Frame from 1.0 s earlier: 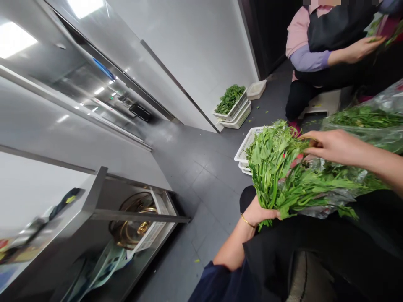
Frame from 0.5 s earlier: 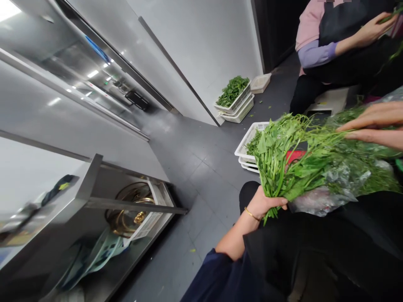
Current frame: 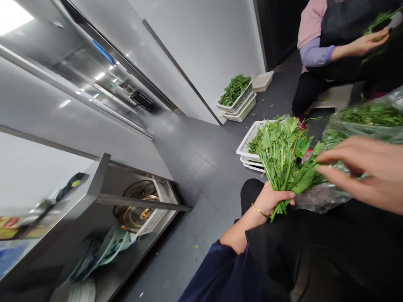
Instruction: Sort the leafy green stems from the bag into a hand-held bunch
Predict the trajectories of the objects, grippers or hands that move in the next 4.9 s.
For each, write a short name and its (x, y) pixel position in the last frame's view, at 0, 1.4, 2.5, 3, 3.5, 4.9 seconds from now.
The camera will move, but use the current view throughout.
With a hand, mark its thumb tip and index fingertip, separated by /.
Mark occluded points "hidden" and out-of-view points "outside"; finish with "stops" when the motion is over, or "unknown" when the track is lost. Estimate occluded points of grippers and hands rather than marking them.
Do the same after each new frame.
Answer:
left hand: (300, 198)/(296, 184) (296, 203)/(291, 194) (296, 202)/(286, 197) (286, 203)/(279, 196) (291, 202)/(284, 193) (293, 196)/(290, 191)
right hand: (322, 167)/(319, 153) (300, 172)/(306, 175) (334, 153)/(338, 154) unknown

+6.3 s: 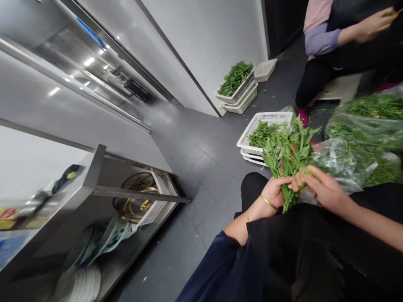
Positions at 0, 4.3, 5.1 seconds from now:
bunch of leafy green stems: (288, 159) (267, 147) (277, 156)
left hand: (295, 180)/(296, 183) (277, 177)/(275, 161) (296, 186)/(294, 174)
right hand: (303, 175)/(303, 185) (351, 141)/(362, 134) (310, 166)/(323, 164)

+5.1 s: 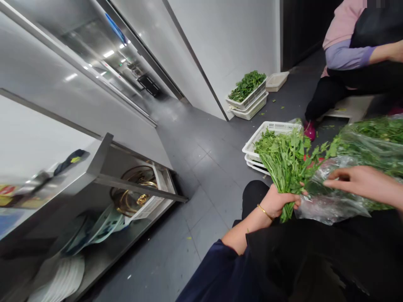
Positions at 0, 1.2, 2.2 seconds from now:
left hand: (304, 200)/(302, 187) (305, 195)/(303, 190) (299, 198)/(294, 196)
right hand: (320, 180)/(332, 180) (310, 186)/(306, 182) (338, 162)/(334, 156)

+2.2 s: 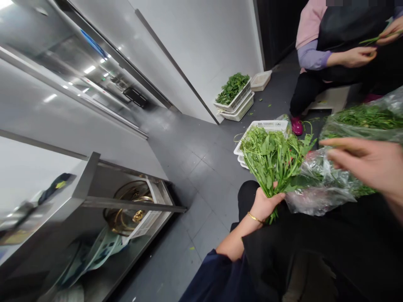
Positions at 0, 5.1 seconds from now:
bunch of leafy green stems: (273, 164) (262, 167)
left hand: (288, 195)/(284, 194) (261, 204)/(265, 194)
right hand: (318, 156)/(315, 151) (314, 167)/(307, 164)

